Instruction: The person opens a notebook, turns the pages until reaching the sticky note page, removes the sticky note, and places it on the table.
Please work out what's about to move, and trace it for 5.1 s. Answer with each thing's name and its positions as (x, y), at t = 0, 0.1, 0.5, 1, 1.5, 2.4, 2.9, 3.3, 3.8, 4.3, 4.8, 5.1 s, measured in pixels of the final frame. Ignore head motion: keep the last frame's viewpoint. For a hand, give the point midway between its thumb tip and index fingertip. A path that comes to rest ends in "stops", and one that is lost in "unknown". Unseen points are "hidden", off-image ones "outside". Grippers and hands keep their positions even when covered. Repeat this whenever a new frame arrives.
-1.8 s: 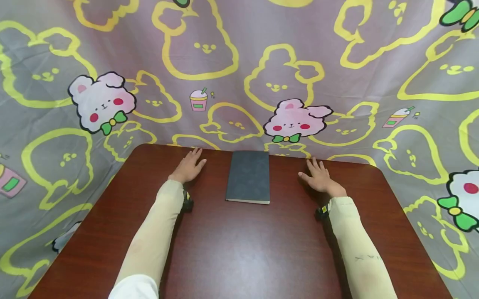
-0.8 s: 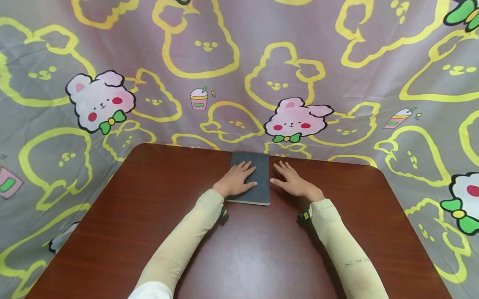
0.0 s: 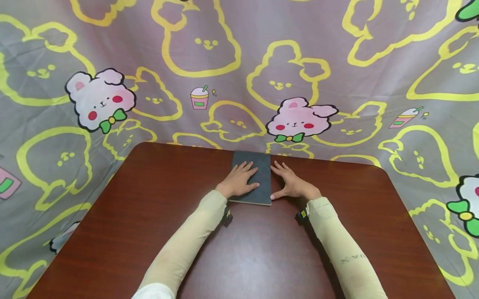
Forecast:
dark blue notebook with white pages: (251, 178) (251, 178) (251, 178) (251, 176) (250, 174) (248, 175) (246, 176) (238, 174) (234, 175) (238, 176) (244, 178) (244, 178)
left hand: (258, 177) (259, 176) (259, 177) (261, 174) (267, 166) (253, 155) (234, 151) (208, 151) (206, 167) (227, 173) (235, 176) (236, 176)
right hand: (270, 182) (270, 182) (270, 181) (270, 175) (266, 167) (260, 175) (262, 182) (263, 181) (263, 182) (267, 182) unknown

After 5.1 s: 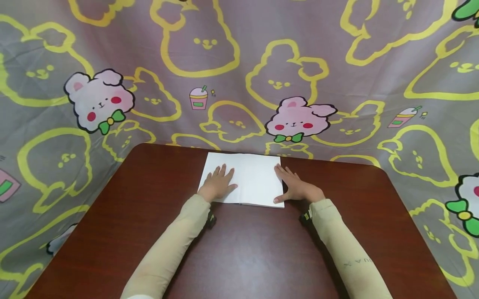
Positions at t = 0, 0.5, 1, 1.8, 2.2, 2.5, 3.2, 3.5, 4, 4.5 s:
left hand: (235, 176) (240, 178) (254, 189) (262, 198) (262, 198) (260, 200) (256, 199) (252, 196) (249, 193) (246, 190)

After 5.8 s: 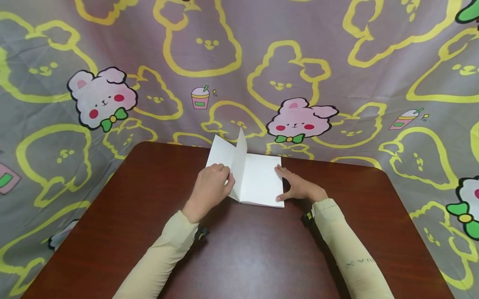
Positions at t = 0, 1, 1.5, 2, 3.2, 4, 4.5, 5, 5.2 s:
left hand: (227, 178) (201, 190) (200, 194) (200, 194) (242, 172) (239, 176) (239, 175) (238, 179) (241, 181)

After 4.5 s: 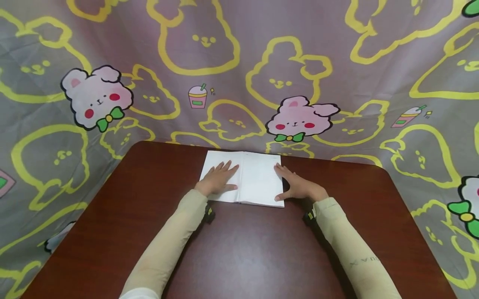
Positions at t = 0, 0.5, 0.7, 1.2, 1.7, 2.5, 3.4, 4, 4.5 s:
left hand: (238, 175) (237, 179) (240, 182) (250, 201) (251, 201) (243, 199) (239, 194) (234, 186) (226, 175)

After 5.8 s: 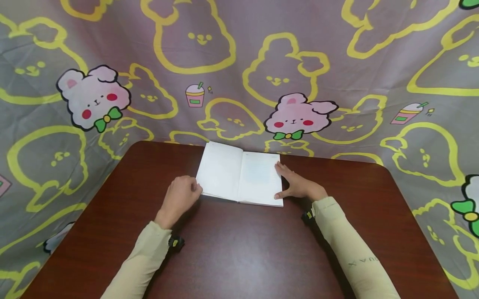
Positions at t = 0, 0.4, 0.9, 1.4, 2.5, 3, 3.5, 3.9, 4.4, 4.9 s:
left hand: (194, 191) (193, 194) (193, 196) (193, 191) (239, 175) (238, 177) (238, 177) (237, 179) (245, 193) (250, 207)

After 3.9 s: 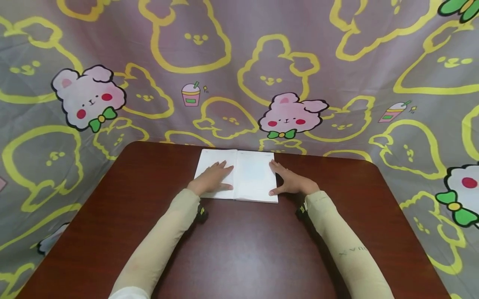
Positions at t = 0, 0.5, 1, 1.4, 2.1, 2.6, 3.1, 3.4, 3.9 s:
left hand: (233, 177) (241, 190) (246, 203) (245, 199) (240, 197) (236, 194) (236, 191) (235, 187) (232, 172)

